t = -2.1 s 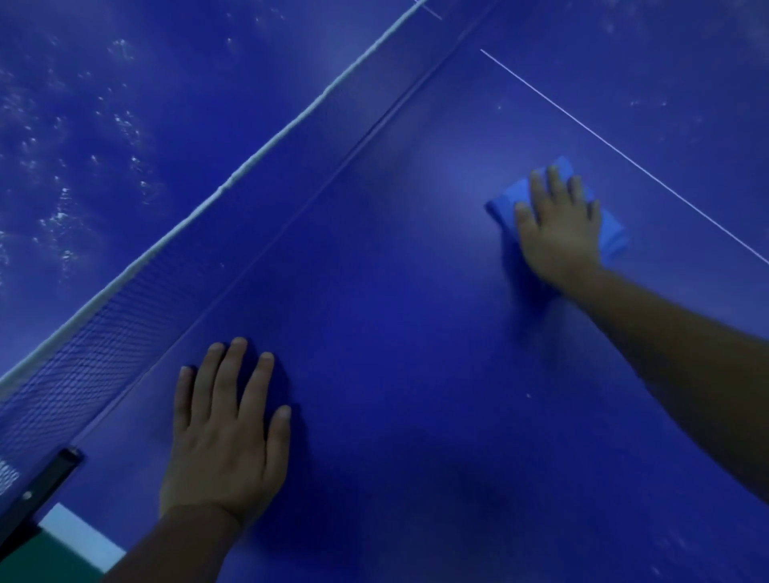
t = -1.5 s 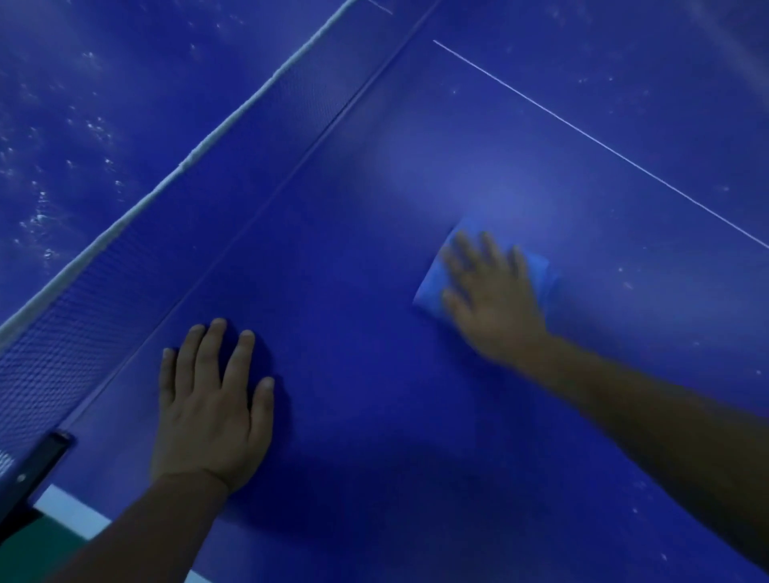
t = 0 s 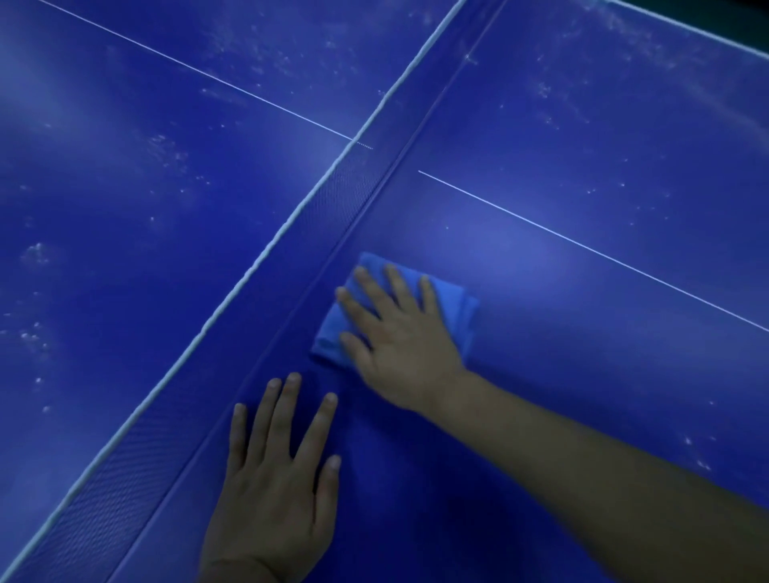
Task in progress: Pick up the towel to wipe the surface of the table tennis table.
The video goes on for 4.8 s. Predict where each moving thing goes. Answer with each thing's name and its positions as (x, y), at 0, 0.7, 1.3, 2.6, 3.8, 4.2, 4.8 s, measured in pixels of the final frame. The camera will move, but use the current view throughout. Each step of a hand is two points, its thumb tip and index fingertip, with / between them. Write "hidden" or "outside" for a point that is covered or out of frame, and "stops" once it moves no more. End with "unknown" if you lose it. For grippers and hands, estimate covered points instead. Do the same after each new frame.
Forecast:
folded blue towel: (394, 317) (430, 198) (384, 290) (550, 318) (701, 364) (558, 364) (599, 406)
right hand: (344, 337)/(343, 293) (389, 198)/(392, 169) (339, 300)/(339, 259) (508, 315)/(516, 280) (652, 349)/(660, 309) (510, 369)/(505, 322) (559, 425)/(536, 368)

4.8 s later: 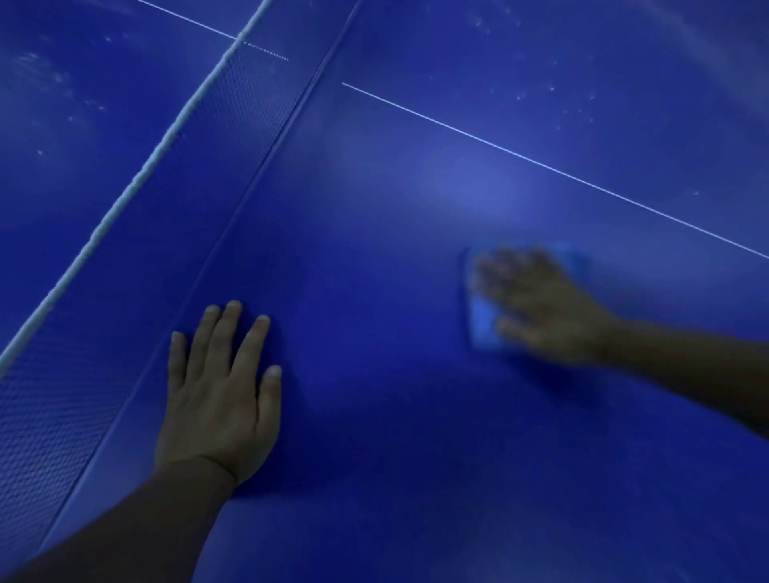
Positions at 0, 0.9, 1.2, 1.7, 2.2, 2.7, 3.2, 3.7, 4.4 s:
folded blue towel: (524, 298) (581, 342) (596, 371) outside outside outside outside (538, 471) outside
left hand: (271, 364)/(258, 317) (279, 366)/(265, 317) (283, 369)/(270, 314) (301, 484)/(287, 402) outside/(386, 536) outside/(393, 541) outside/(398, 541) outside/(392, 532) outside/(387, 526)
right hand: (490, 320)/(470, 273) (536, 354)/(533, 308) (548, 367)/(552, 321) outside/(516, 551) outside outside outside (511, 439)/(548, 410) outside

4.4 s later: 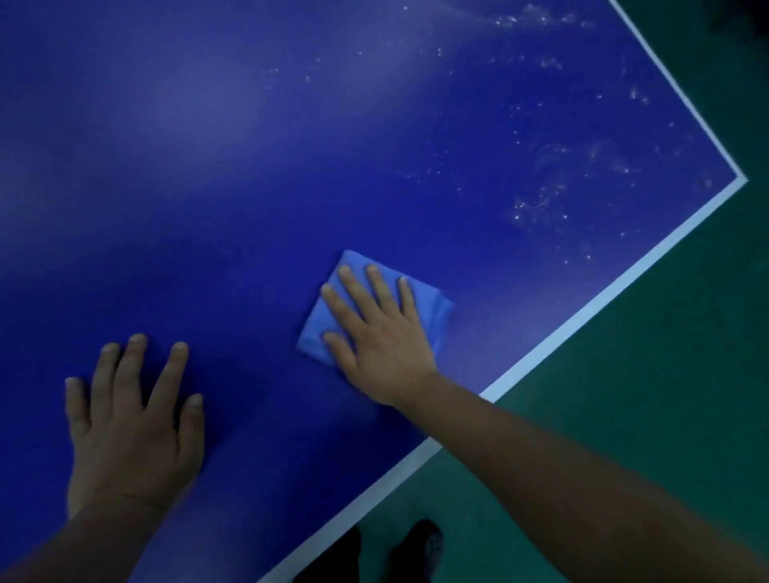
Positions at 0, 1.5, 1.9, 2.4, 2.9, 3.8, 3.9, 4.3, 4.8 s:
folded blue towel: (374, 322) (508, 319) (408, 510) (446, 291) (458, 356) (517, 321) (532, 316) (472, 257) (423, 270)
right hand: (331, 332)/(333, 292) (461, 302)/(485, 265) (375, 526)/(348, 530) (432, 257)/(432, 244) (443, 322)/(439, 318) (512, 277)/(521, 265) (520, 292)/(536, 271) (433, 246)/(442, 215) (378, 272)/(381, 231)

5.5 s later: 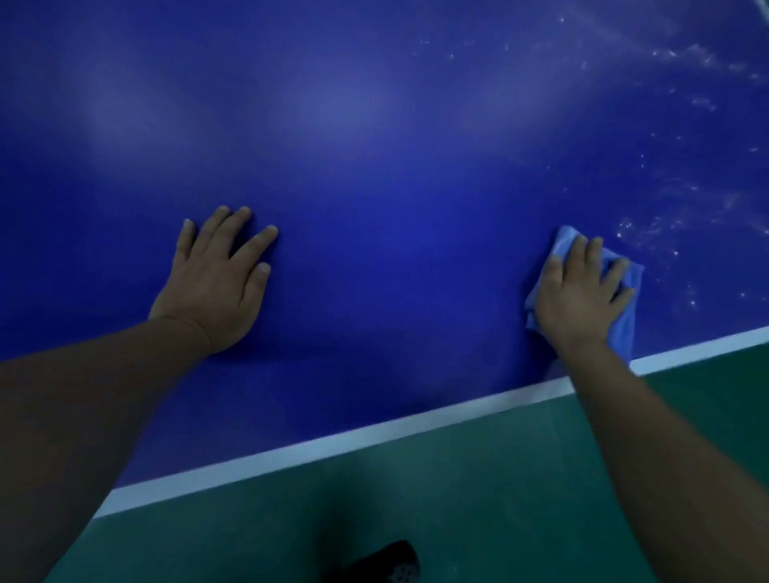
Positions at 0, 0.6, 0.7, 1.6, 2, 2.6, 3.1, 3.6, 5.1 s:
folded blue towel: (585, 297) (464, 271) (461, 257) (388, 145) (436, 13) (381, 27) outside outside (539, 5)
left hand: (261, 261)/(262, 226) (264, 262)/(264, 225) (265, 260)/(264, 227) (292, 115)/(253, 97) (295, 121)/(268, 102) (295, 131)/(270, 113) (296, 133)/(271, 112) (292, 141)/(266, 108) (288, 144)/(267, 110)
right hand: (558, 258)/(586, 239) (421, 252)/(435, 219) (418, 248)/(420, 216) (349, 159)/(325, 131) (401, 1)/outside (348, 18)/outside outside outside (514, 24)/(512, 18)

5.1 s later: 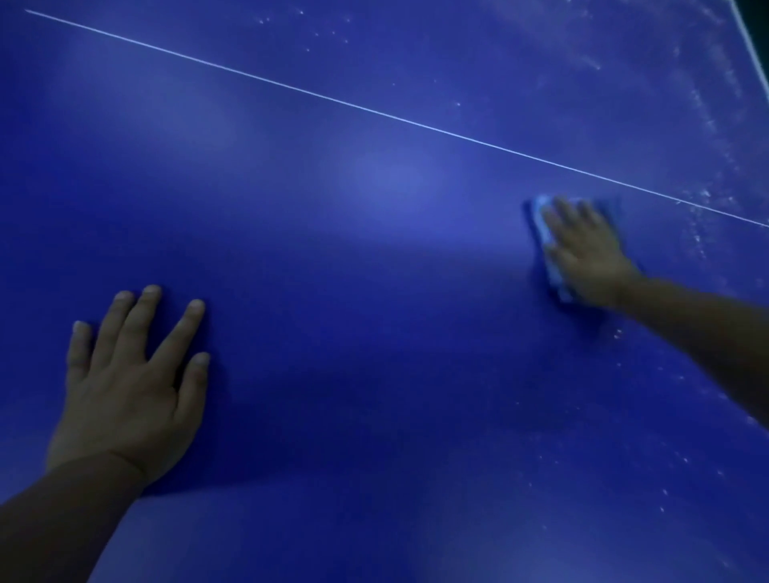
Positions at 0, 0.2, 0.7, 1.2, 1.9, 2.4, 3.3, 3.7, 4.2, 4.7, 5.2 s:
folded blue towel: (580, 249) (566, 267) (505, 333) (543, 306) (529, 439) (541, 524) (549, 518) outside outside outside outside
left hand: (194, 353)/(187, 299) (197, 350)/(188, 298) (203, 359)/(186, 302) (279, 513)/(265, 442) (271, 512)/(262, 443) (276, 514)/(269, 439) (276, 514)/(272, 442) (277, 509)/(270, 442) (276, 514)/(272, 443) (276, 510)/(269, 444) (289, 530)/(271, 442)
right hand: (546, 255)/(546, 246) (535, 265)/(531, 249) (472, 356)/(441, 308) (502, 309)/(493, 272) (512, 483)/(476, 444) (500, 560)/(474, 498) (468, 498)/(500, 447) outside outside outside/(593, 566) outside

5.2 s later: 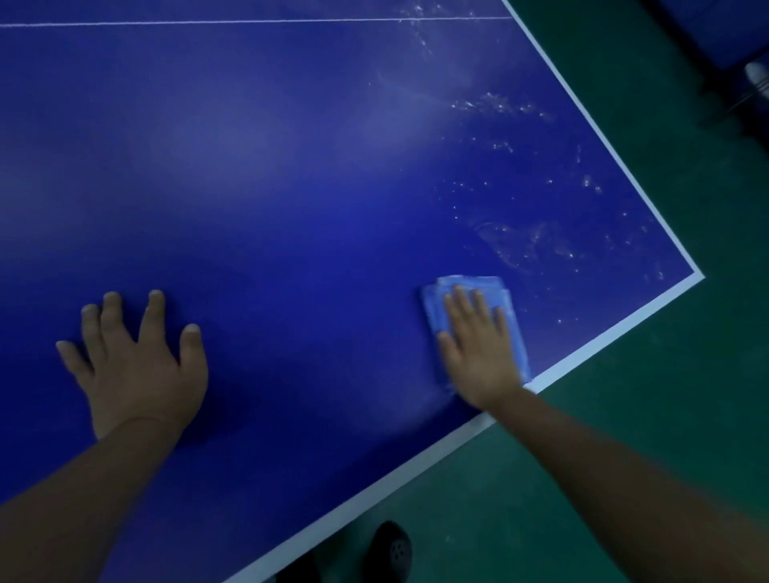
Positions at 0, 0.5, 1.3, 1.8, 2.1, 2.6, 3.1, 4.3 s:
folded blue towel: (476, 337) (477, 348) (612, 285) (610, 287) (607, 285) (470, 301) (500, 277) (423, 266)
left hand: (189, 325)/(150, 295) (316, 391)/(281, 360) (455, 388)/(405, 362) (452, 385)/(403, 361) (450, 386)/(405, 361) (452, 379)/(401, 366) (454, 380)/(401, 367) (331, 271)/(285, 255)
right hand: (444, 331)/(450, 295) (448, 363)/(437, 324) (584, 271)/(596, 250) (584, 276)/(596, 254) (581, 287)/(575, 256) (458, 331)/(429, 306) (480, 302)/(459, 272) (397, 290)/(378, 260)

